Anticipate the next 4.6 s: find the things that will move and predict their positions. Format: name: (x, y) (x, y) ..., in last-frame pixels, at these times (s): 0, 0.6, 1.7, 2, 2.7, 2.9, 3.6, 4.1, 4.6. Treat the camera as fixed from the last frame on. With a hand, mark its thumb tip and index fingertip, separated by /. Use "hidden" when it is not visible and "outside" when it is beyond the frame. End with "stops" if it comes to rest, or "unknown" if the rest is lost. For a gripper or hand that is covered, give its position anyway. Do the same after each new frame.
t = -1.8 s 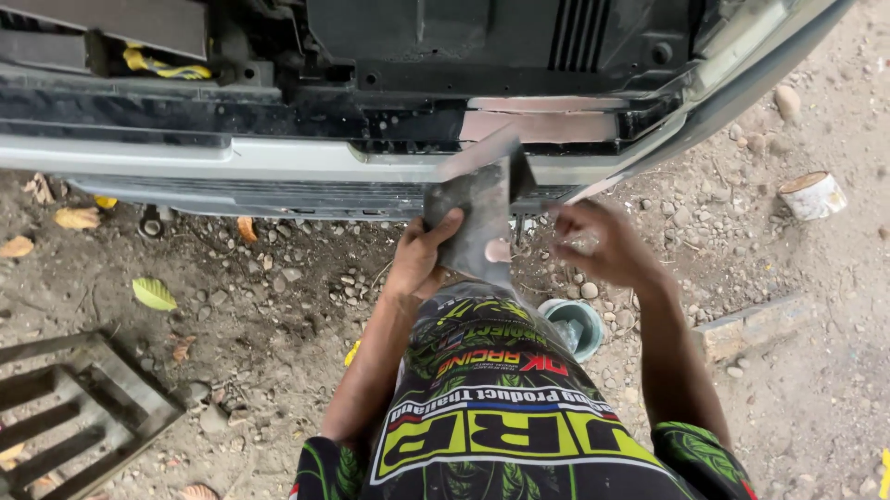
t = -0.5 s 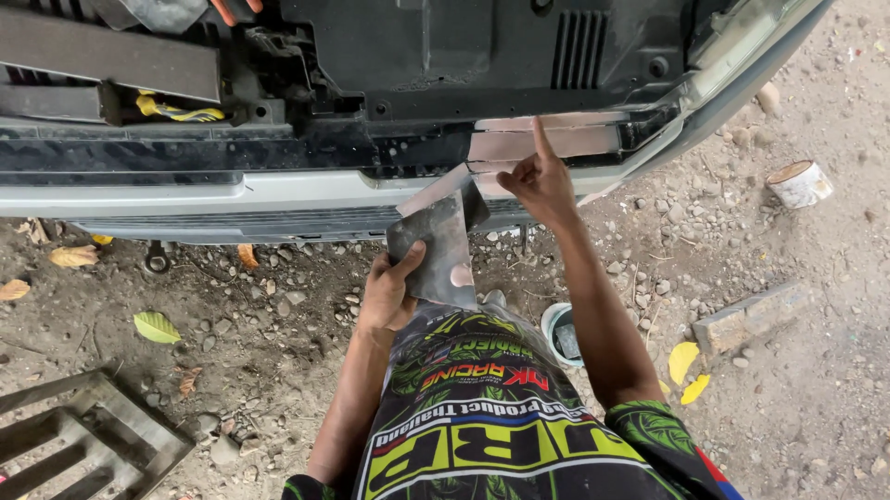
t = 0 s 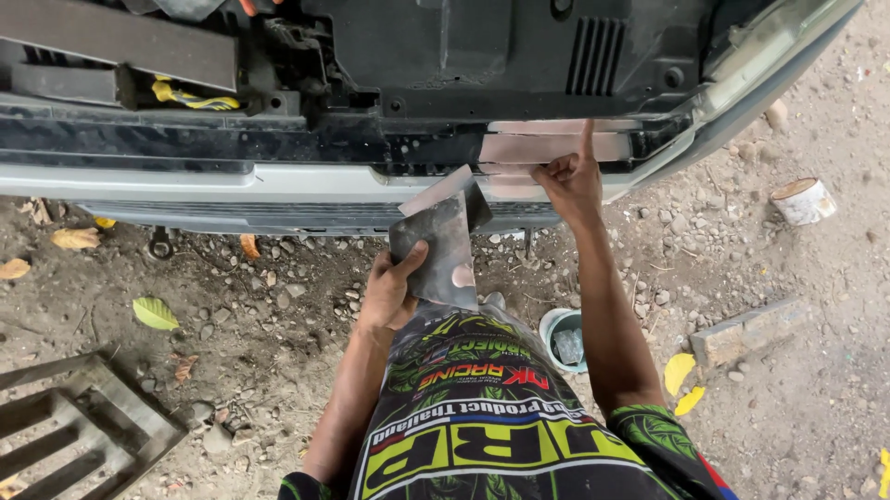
metal putty plate with a dab of pink filler: (437, 251) (425, 248) (455, 230) (437, 232) (436, 235) (433, 237) (412, 238) (418, 231) (438, 218)
metal spreader with a pink-coated edge: (456, 196) (441, 191) (482, 171) (458, 170) (454, 179) (451, 179) (429, 178) (440, 173) (459, 161)
left hand: (422, 243)/(434, 245) (409, 244)/(422, 247) (438, 217)/(444, 221) (421, 225)/(430, 227) (419, 229)/(425, 233) (416, 231)/(426, 235) (394, 232)/(405, 232) (402, 228)/(408, 228) (424, 216)/(430, 229)
right hand: (532, 169)/(594, 121) (489, 188)/(537, 126) (524, 300)/(503, 252) (541, 201)/(565, 140) (554, 171)/(593, 120) (546, 169)/(592, 117) (489, 173)/(555, 122) (477, 158)/(491, 168) (497, 292)/(482, 225)

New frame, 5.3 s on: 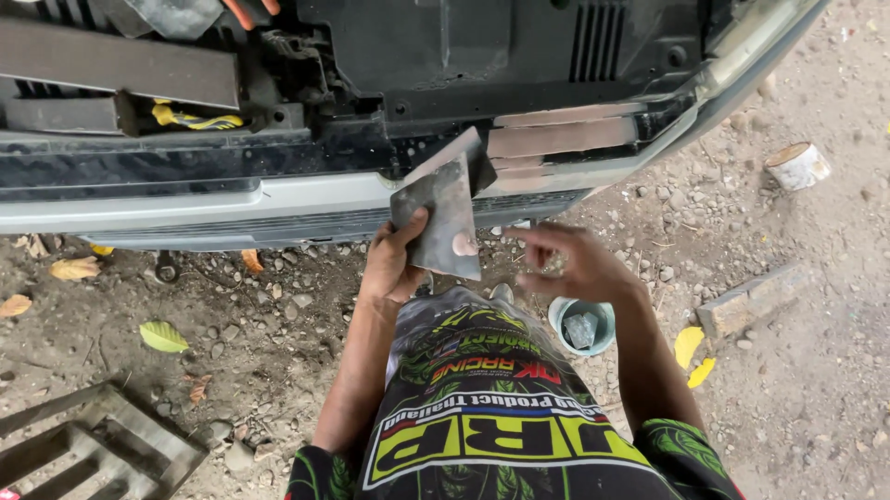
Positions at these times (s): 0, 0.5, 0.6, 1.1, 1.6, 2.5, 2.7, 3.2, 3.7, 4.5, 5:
metal putty plate with a dab of pink filler: (439, 218) (424, 226) (425, 226) (427, 226) (418, 227) (400, 236) (421, 236) (464, 233) (572, 267) (558, 212) (520, 235)
metal spreader with a pink-coated edge: (463, 157) (443, 166) (442, 167) (446, 167) (437, 166) (414, 173) (431, 178) (479, 169) (594, 210) (601, 276) (595, 215)
left hand: (419, 211)/(432, 212) (405, 222)/(411, 219) (405, 222)/(410, 219) (409, 221)/(415, 220) (400, 224)/(405, 224) (382, 233)/(392, 229) (404, 234)/(414, 237) (448, 230)/(459, 233) (564, 253)/(560, 256) (556, 230)/(552, 240) (510, 228)/(510, 236)
right hand: (519, 280)/(503, 232) (578, 159)/(612, 106) (582, 157)/(615, 107) (567, 157)/(614, 105) (508, 170)/(558, 113) (458, 190)/(489, 122) (475, 251)/(487, 182) (510, 293)/(500, 267) (633, 209)/(594, 197) (598, 310)/(583, 283) (607, 229)/(593, 199)

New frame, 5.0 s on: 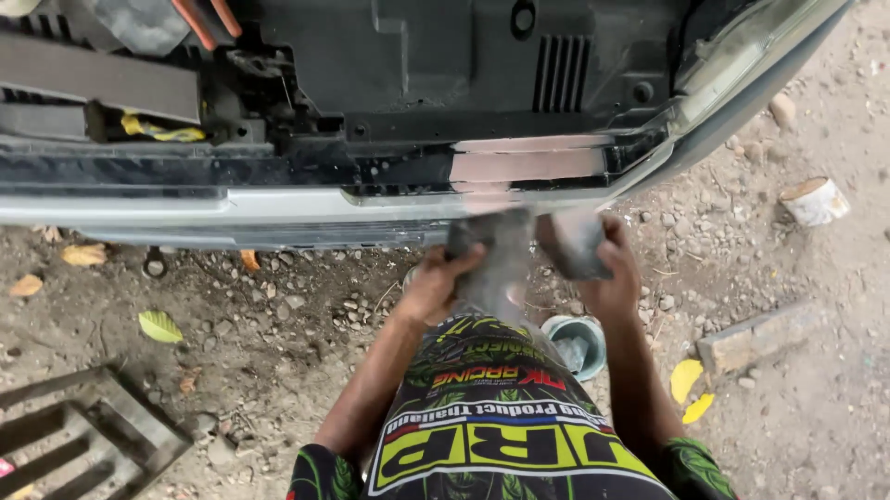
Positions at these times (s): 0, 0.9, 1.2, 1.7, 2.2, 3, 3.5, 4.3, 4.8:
metal putty plate with a dab of pink filler: (491, 258) (475, 221) (466, 221) (429, 206) (395, 197) (395, 197) (395, 199) (424, 190) (413, 192)
metal spreader with a pink-coated edge: (573, 242) (501, 161) (492, 159) (456, 147) (422, 139) (420, 138) (420, 141) (453, 134) (444, 136)
left hand: (480, 252)/(483, 259) (463, 210)/(477, 213) (450, 209)/(464, 211) (414, 198)/(422, 198) (377, 189)/(388, 192) (378, 188)/(391, 190) (377, 192)/(388, 193) (410, 179)/(424, 184) (399, 182)/(408, 181)
right hand: (583, 256)/(573, 226) (514, 288)/(508, 235) (507, 299)/(505, 235) (547, 201)/(549, 171) (569, 168)/(571, 151) (540, 172)/(552, 155) (523, 176)/(543, 158) (465, 264)/(453, 206) (496, 252)/(495, 209)

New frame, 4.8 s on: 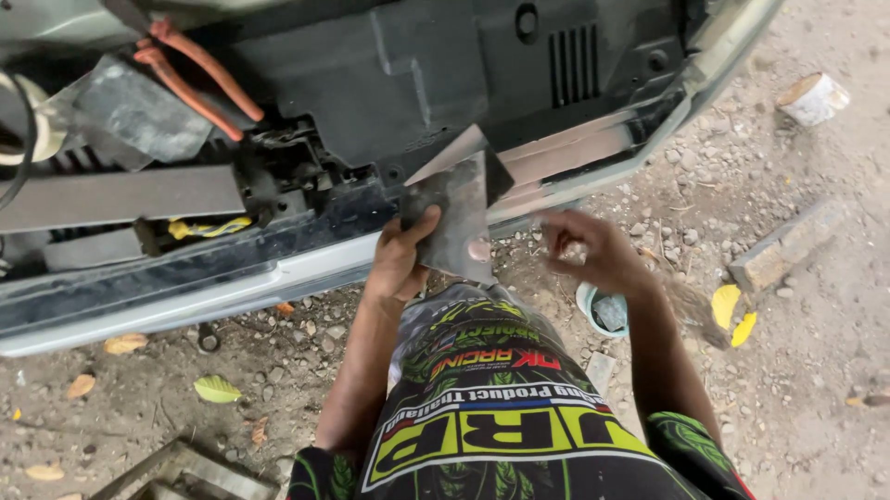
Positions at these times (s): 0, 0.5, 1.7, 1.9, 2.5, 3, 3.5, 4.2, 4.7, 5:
metal putty plate with a dab of pink filler: (449, 218) (445, 228) (428, 228) (426, 229) (418, 234) (419, 234) (461, 256) (591, 310) (526, 315) (538, 321)
metal spreader with a pink-coated edge: (471, 156) (464, 170) (449, 168) (447, 169) (441, 173) (443, 173) (481, 203) (599, 249) (521, 250) (533, 254)
left hand: (435, 212)/(440, 207) (430, 222)/(432, 219) (413, 223)/(425, 221) (411, 223)/(422, 221) (403, 226)/(413, 225) (404, 227)/(416, 228) (449, 251)/(456, 255) (579, 305)/(577, 297) (514, 319)/(515, 315) (525, 323)/(528, 314)
right hand: (542, 262)/(533, 219) (583, 164)/(582, 143) (546, 176)/(558, 148) (541, 178)/(554, 149) (518, 183)/(541, 153) (499, 188)/(517, 154) (515, 291)/(539, 229) (648, 254)/(598, 251) (550, 206)/(567, 151) (556, 241)/(537, 217)

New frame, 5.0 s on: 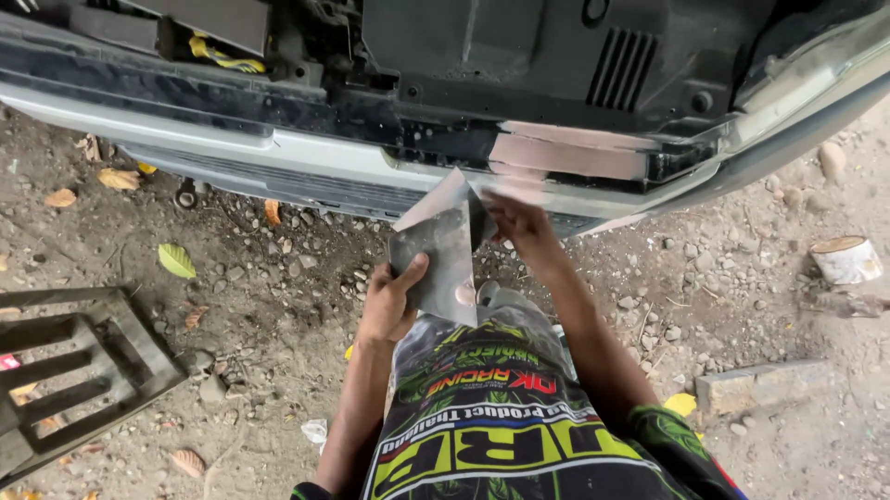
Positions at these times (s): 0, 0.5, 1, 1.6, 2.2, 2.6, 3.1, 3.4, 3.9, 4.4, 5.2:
metal putty plate with a dab of pink filler: (437, 264) (525, 294) (486, 248) (472, 228) (401, 211) (393, 211) (392, 213) (389, 214) (387, 217) (425, 225) (513, 270)
metal spreader with a pink-coated edge: (453, 200) (539, 231) (491, 186) (487, 171) (421, 159) (413, 159) (411, 160) (408, 161) (405, 163) (442, 176) (527, 206)
left hand: (422, 258)/(432, 257) (512, 279)/(518, 268) (473, 243)/(481, 240) (456, 221)/(467, 222) (385, 205)/(395, 206) (377, 204)/(390, 205) (376, 206)/(389, 208) (374, 208)/(385, 210) (372, 211)/(385, 208) (413, 221)/(422, 229) (498, 257)/(504, 247)
right hand: (493, 216)/(488, 192) (557, 270)/(556, 217) (561, 257)/(551, 223) (534, 294)/(520, 261) (526, 191)/(537, 154) (527, 186)/(534, 154) (516, 184)/(527, 151) (505, 186)/(528, 150) (485, 177)/(516, 144) (456, 264)/(479, 195) (564, 209)/(531, 215)

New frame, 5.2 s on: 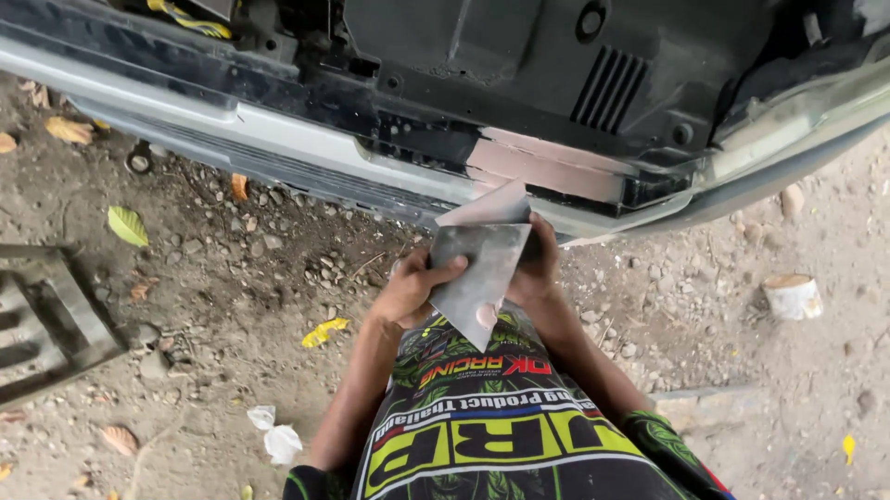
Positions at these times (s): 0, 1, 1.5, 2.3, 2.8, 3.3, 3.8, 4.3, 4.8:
metal putty plate with a dab of pink filler: (476, 276) (469, 286) (428, 256) (432, 253) (470, 247) (431, 226) (423, 232) (445, 234) (464, 230)
metal spreader with a pink-coated edge: (498, 214) (541, 218) (505, 186) (537, 181) (558, 243) (522, 200) (533, 176) (574, 191) (551, 250)
left hand: (462, 262)/(470, 253) (453, 276)/(461, 267) (410, 244)/(423, 241) (415, 241)/(429, 238) (455, 239)/(463, 240) (415, 222)/(423, 218) (406, 227)/(417, 221) (430, 229)/(433, 230) (451, 225)/(458, 224)
right hand: (534, 222)/(501, 224) (563, 246)/(545, 214) (509, 227)/(503, 188) (536, 225)/(534, 182) (542, 285)/(545, 244) (524, 243)/(515, 209) (535, 220)/(526, 189) (568, 237)/(568, 202) (546, 296)/(540, 264)

